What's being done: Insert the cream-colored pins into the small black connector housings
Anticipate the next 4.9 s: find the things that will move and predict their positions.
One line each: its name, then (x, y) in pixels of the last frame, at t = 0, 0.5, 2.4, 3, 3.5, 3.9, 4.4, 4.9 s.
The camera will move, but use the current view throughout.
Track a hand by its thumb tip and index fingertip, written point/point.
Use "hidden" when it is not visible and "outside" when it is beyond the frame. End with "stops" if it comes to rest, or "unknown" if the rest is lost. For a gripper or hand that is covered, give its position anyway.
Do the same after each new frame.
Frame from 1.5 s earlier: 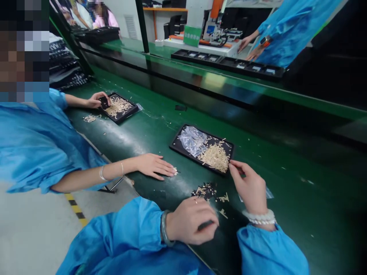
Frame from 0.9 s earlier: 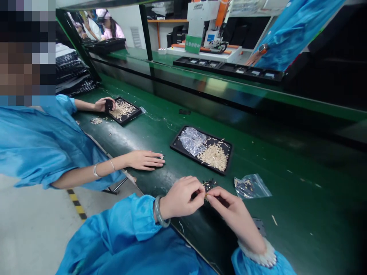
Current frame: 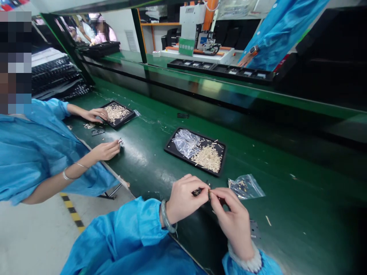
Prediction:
small gold and black connector strip: (209, 192) (227, 186) (230, 184) (228, 183) (228, 192) (239, 220) (257, 240) (304, 265)
left hand: (205, 189)/(210, 193) (199, 148)/(206, 150) (232, 187)/(229, 185) (229, 183)/(227, 187) (229, 191)/(225, 196) (238, 216)/(234, 220) (258, 240)/(252, 241) (251, 229)/(251, 223)
right hand: (212, 196)/(209, 196) (230, 190)/(228, 193) (229, 187)/(231, 186) (229, 185)/(228, 185) (232, 196)/(227, 194) (244, 228)/(239, 233) (263, 246)/(256, 249) (312, 271)/(299, 271)

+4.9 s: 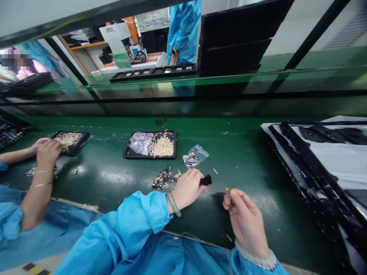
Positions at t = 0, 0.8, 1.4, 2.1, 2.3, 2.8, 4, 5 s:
black plastic housing plate: (205, 180) (181, 198) (179, 199) (180, 196) (179, 197) (179, 197) (179, 197) (185, 205)
small gold and black connector strip: (229, 190) (189, 190) (182, 191) (183, 189) (182, 192) (186, 192) hidden hidden
left hand: (205, 187)/(204, 183) (186, 191)/(186, 194) (183, 198)/(181, 197) (183, 193)/(182, 194) (179, 187)/(182, 192) (175, 189)/(180, 193) (178, 186)/(180, 192) (186, 200)/(186, 187)
right hand: (231, 191)/(230, 196) (191, 188)/(192, 199) (183, 191)/(184, 201) (182, 193)/(182, 201) (183, 193)/(184, 201) (186, 195)/(186, 200) (189, 205)/(184, 197) (190, 190)/(191, 197)

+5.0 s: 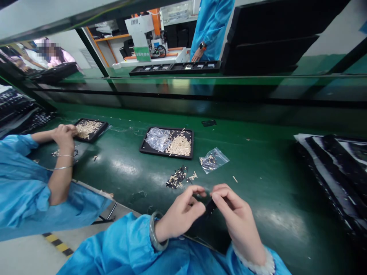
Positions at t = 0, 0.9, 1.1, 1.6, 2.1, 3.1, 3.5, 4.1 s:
black plastic housing plate: (205, 209) (202, 204) (202, 204) (200, 201) (201, 203) (204, 202) (201, 205) (198, 205)
left hand: (208, 205)/(206, 191) (203, 202)/(204, 207) (203, 201)/(203, 209) (203, 204)/(206, 209) (202, 202)/(203, 209) (197, 207)/(205, 203) (200, 205)/(204, 209) (201, 203)/(201, 210)
right hand: (212, 195)/(213, 202) (213, 192)/(206, 193) (213, 195)/(208, 192) (205, 198)/(206, 204) (212, 193)/(205, 193) (209, 197)/(211, 206) (208, 195)/(206, 195) (207, 203)/(205, 196)

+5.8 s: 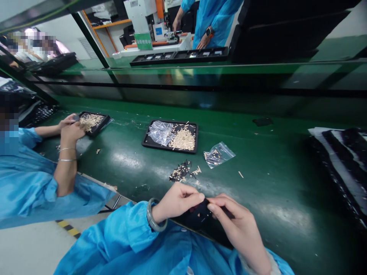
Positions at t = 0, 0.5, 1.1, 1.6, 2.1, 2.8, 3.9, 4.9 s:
black plastic housing plate: (200, 212) (201, 217) (202, 200) (218, 108) stops
black plastic housing plate: (263, 121) (263, 121) (263, 121) (263, 121) (278, 121) (238, 154) (218, 176) (218, 176)
left hand: (207, 195)/(197, 212) (209, 198)/(199, 214) (195, 179)/(197, 187) (191, 183)/(192, 192) (183, 174)/(188, 175) (190, 176)/(193, 176) (201, 173)/(203, 171) (191, 174)/(196, 173)
right hand: (210, 204)/(204, 204) (210, 205)/(205, 206) (213, 191)/(213, 193) (245, 129)/(245, 131) (276, 121)/(282, 123) (251, 159)/(249, 154) (207, 187)/(204, 181) (197, 173)/(196, 177)

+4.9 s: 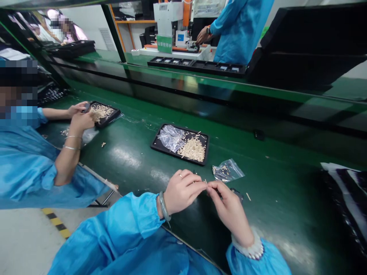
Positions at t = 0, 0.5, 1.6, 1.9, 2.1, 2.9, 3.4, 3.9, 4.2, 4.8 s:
small gold and black connector strip: (206, 186) (207, 188) (207, 194) (206, 196) (206, 198) (208, 204) (202, 186) (191, 179) (192, 176) (193, 176)
left hand: (202, 188)/(206, 187) (205, 190)/(206, 190) (202, 193)/(205, 197) (205, 197)/(205, 196) (205, 199)/(206, 202) (204, 202)/(209, 206) (200, 188)/(199, 191) (185, 175)/(193, 177) (189, 175)/(194, 173) (191, 174)/(193, 170)
right hand: (209, 187)/(206, 191) (211, 191)/(206, 194) (214, 197)/(213, 197) (210, 200)/(206, 198) (209, 202)/(204, 199) (210, 204)/(208, 205) (234, 168)/(233, 167) (207, 151)/(206, 152) (207, 153)/(204, 151) (206, 149)/(201, 149)

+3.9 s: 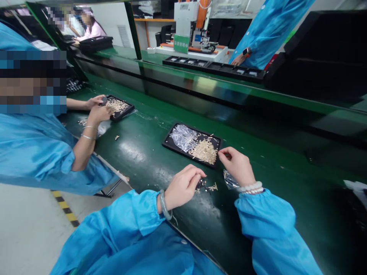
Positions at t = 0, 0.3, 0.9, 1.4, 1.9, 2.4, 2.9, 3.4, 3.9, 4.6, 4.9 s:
small gold and black connector strip: (204, 179) (205, 177) (206, 177) (207, 184) (214, 187) (216, 187) (227, 190) (235, 192) (245, 209) (307, 239) (284, 234)
left hand: (198, 174)/(205, 178) (201, 175)/(206, 174) (204, 174)/(206, 171) (203, 180)/(207, 175) (211, 188)/(212, 188) (210, 179)/(211, 183) (196, 143)/(203, 142) (239, 195)/(235, 200) (239, 209)/(239, 213) (249, 218)/(247, 206) (240, 194)/(236, 194)
right hand: (220, 154)/(218, 154) (219, 156)/(215, 154) (219, 152)/(213, 151) (209, 185)/(206, 186) (216, 191)/(213, 193) (221, 191)/(218, 193) (229, 194)/(226, 194) (238, 195)/(236, 193) (251, 211)/(243, 214) (310, 242)/(304, 241) (287, 233)/(280, 234)

